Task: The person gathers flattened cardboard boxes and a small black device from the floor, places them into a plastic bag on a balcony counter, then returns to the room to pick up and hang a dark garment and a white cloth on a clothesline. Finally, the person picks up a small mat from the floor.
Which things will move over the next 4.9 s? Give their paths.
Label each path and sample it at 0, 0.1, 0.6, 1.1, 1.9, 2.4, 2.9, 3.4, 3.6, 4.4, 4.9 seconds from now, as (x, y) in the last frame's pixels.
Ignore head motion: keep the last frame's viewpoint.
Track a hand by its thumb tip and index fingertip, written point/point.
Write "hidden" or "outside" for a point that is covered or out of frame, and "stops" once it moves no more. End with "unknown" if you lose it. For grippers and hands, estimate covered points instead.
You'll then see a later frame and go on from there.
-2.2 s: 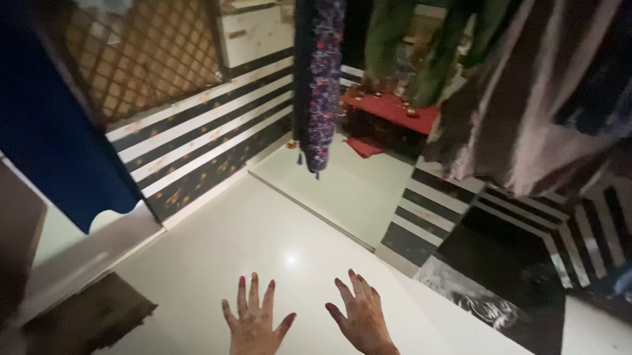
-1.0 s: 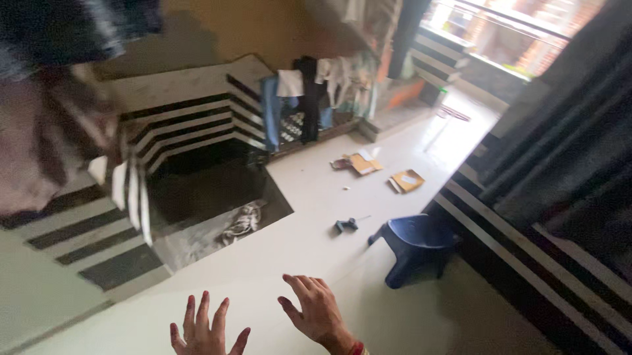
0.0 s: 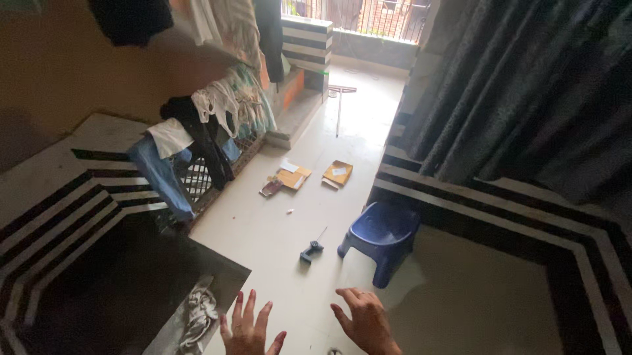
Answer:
small purple carton: (271, 187) (271, 187) (271, 187) (271, 187) (271, 187) (271, 187) (271, 187) (271, 187) (271, 187) (280, 189) (284, 196)
left hand: (283, 333)/(270, 302) (290, 313)/(279, 284) (304, 218)/(294, 199) (300, 177)/(294, 163) (298, 152)/(297, 143) (292, 139)/(287, 130) (272, 164)/(268, 158) (248, 207)/(241, 204) (240, 225)/(234, 224) (291, 199)/(284, 186) (289, 211)/(281, 198)
right hand: (333, 307)/(338, 293) (338, 288)/(343, 275) (339, 200)/(342, 191) (328, 163)/(332, 158) (350, 176)/(356, 174) (337, 133)/(339, 131) (296, 165)/(298, 163) (293, 221)/(291, 218) (297, 228)/(294, 225) (304, 227)/(304, 226) (304, 219)/(306, 217)

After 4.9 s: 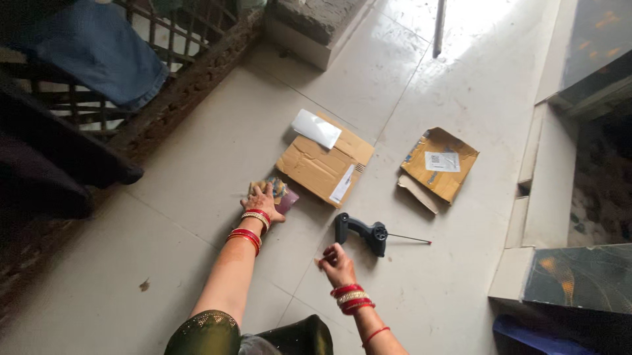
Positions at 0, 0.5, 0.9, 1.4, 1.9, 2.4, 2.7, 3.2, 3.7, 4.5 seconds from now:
plain brown cardboard box: (324, 163) (324, 163) (324, 163) (324, 163) (324, 163) (322, 159) (317, 150) (316, 147) (310, 138) (289, 187)
small purple carton: (275, 199) (331, 198) (359, 185) (364, 205) (376, 195) (412, 202) (410, 206) (411, 207) (403, 211) (359, 241)
left hand: (283, 221)/(268, 180) (322, 228)/(317, 171) (350, 214)/(336, 156) (349, 192)/(325, 173) (315, 167)/(310, 170) (352, 218)/(343, 199) (333, 204)/(319, 183) (333, 211)/(321, 182) (314, 180)/(302, 154) (296, 246)/(297, 217)
right hand: (319, 259)/(325, 255) (344, 185)/(347, 179) (356, 163)/(348, 161) (369, 188)/(373, 173) (381, 183)/(379, 177) (417, 194)/(417, 190) (416, 198)/(417, 193) (419, 198)/(417, 195) (412, 200)/(410, 196) (361, 219)/(357, 214)

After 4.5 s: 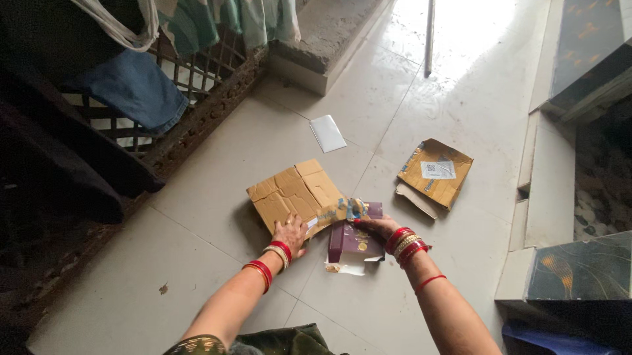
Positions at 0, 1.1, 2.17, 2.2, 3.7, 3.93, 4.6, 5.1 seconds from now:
plain brown cardboard box: (295, 197) (304, 179) (288, 213) (286, 212) (275, 210) (275, 208) stops
small purple carton: (355, 238) (332, 238) hidden hidden (277, 175) (277, 175) (277, 175) hidden
white folded paper: (328, 133) (328, 133) (328, 133) (328, 133) (328, 133) (320, 118) (319, 144) (316, 214)
left hand: (302, 251)/(302, 224) (308, 209)/(315, 193) (292, 259)/(300, 242) (292, 262)/(300, 244) (304, 250)/(284, 207) (303, 250)/(282, 206) (301, 250)/(283, 206) (283, 235)/(283, 219)
right hand: (359, 221)/(356, 218) (341, 218)/(337, 214) (310, 263)/(304, 252) (311, 267)/(304, 257) (330, 157)/(338, 149) (326, 146)/(341, 134) (334, 178)/(339, 175) (343, 243)/(343, 235)

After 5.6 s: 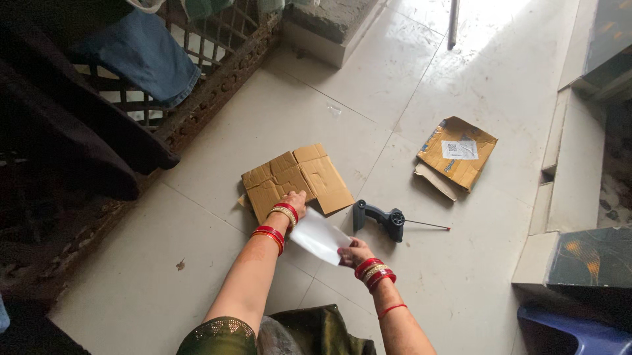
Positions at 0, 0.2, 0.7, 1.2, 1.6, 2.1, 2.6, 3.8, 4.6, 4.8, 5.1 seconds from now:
plain brown cardboard box: (295, 183) (296, 185) (297, 185) (299, 189) (301, 187) (303, 192) (301, 199) (279, 206) (321, 193) (334, 163) (340, 105)
yellow-brown Flipkart box with QR label: (456, 154) (456, 154) (456, 154) (456, 154) (456, 154) (456, 154) (456, 154) (325, 168) (290, 190) (290, 167) (287, 116)
left hand: (304, 205)/(302, 196) (303, 204)/(302, 196) (309, 202)/(303, 193) (314, 211)/(307, 200) (317, 205)/(307, 196) (319, 211)/(311, 201) (328, 229)/(311, 202) (271, 214)/(248, 214) (274, 206)/(262, 208) (270, 190)/(262, 191) (264, 153)/(271, 155)
right hand: (335, 247)/(335, 237) (337, 240)/(339, 232) (331, 236)/(334, 232) (326, 222)/(334, 217) (311, 236)/(315, 229) (302, 220)/(313, 213) (406, 199)/(408, 198) (327, 235)/(327, 211) (342, 229)/(341, 222) (371, 201)/(378, 196) (374, 226)/(377, 198)

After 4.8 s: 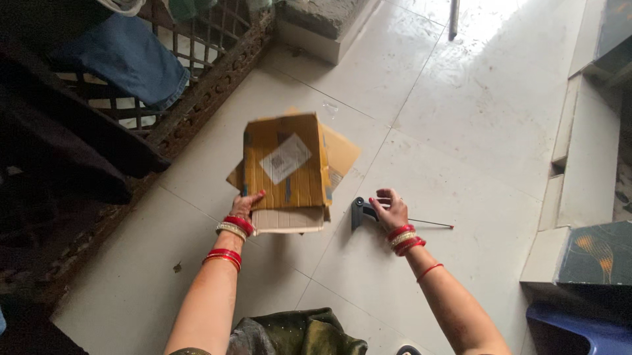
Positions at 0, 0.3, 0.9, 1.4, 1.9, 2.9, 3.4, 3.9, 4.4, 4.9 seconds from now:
plain brown cardboard box: (331, 160) (334, 99) (374, 121) (399, 130) (379, 139) (332, 97) (349, 88) (387, 93) (427, 65) outside
yellow-brown Flipkart box with QR label: (285, 166) (280, 113) (315, 129) (337, 115) (319, 127) (268, 96) (281, 77) (332, 71) outside hidden
black remote controller with antenna: (367, 211) (367, 211) (367, 211) (367, 211) (367, 211) (377, 198) (408, 272) (415, 218) (467, 235) outside
left hand: (266, 190)/(259, 191) (256, 152)/(265, 154) (286, 159)/(289, 157) (241, 179)/(268, 174) (301, 169)/(310, 171) (258, 148)/(261, 144) (268, 132)/(274, 130) (310, 120)/(318, 119) (306, 89)/(312, 98) outside
right hand: (371, 198)/(378, 192) (375, 224)/(378, 195) (359, 160)/(340, 156) (360, 163)/(353, 161) (331, 177)/(326, 168) (388, 213)/(389, 193) (413, 254)/(393, 249) (407, 227)/(393, 212) (427, 228)/(429, 213) outside

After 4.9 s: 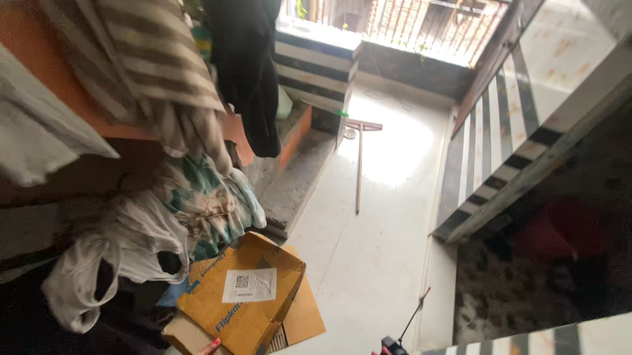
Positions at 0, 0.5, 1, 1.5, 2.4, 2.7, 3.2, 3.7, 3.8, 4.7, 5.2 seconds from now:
plain brown cardboard box: (298, 316) (334, 280) (348, 219) (375, 152) (337, 91) (317, 77) (305, 84) (278, 86) (272, 74) (283, 33) (300, 37)
yellow-brown Flipkart box with QR label: (242, 293) (268, 264) (307, 196) (345, 132) (310, 85) (292, 77) (285, 92) (253, 93) (248, 79) (263, 39) (282, 50)
black remote controller with antenna: (392, 346) (435, 305) (398, 189) (433, 137) (350, 58) (314, 52) (258, 51) (235, 43) stops
left hand: (213, 310)/(219, 313) (241, 317)/(245, 319) (283, 221)/(282, 222) (322, 146)/(322, 150) (297, 96)/(292, 101) (283, 81)/(277, 89) (278, 94)/(271, 105) (264, 105)/(257, 113) (258, 94)/(252, 102) (265, 106)/(267, 112) (261, 104)/(252, 112)
right hand: (363, 344)/(356, 334) (428, 303)/(412, 294) (406, 210)/(409, 185) (436, 155)/(444, 143) (356, 69)/(356, 59) (318, 59)/(316, 54) (259, 54)/(260, 50) (270, 54)/(267, 62) (280, 60)/(274, 70) (281, 44)/(277, 46) (300, 52)/(296, 55)

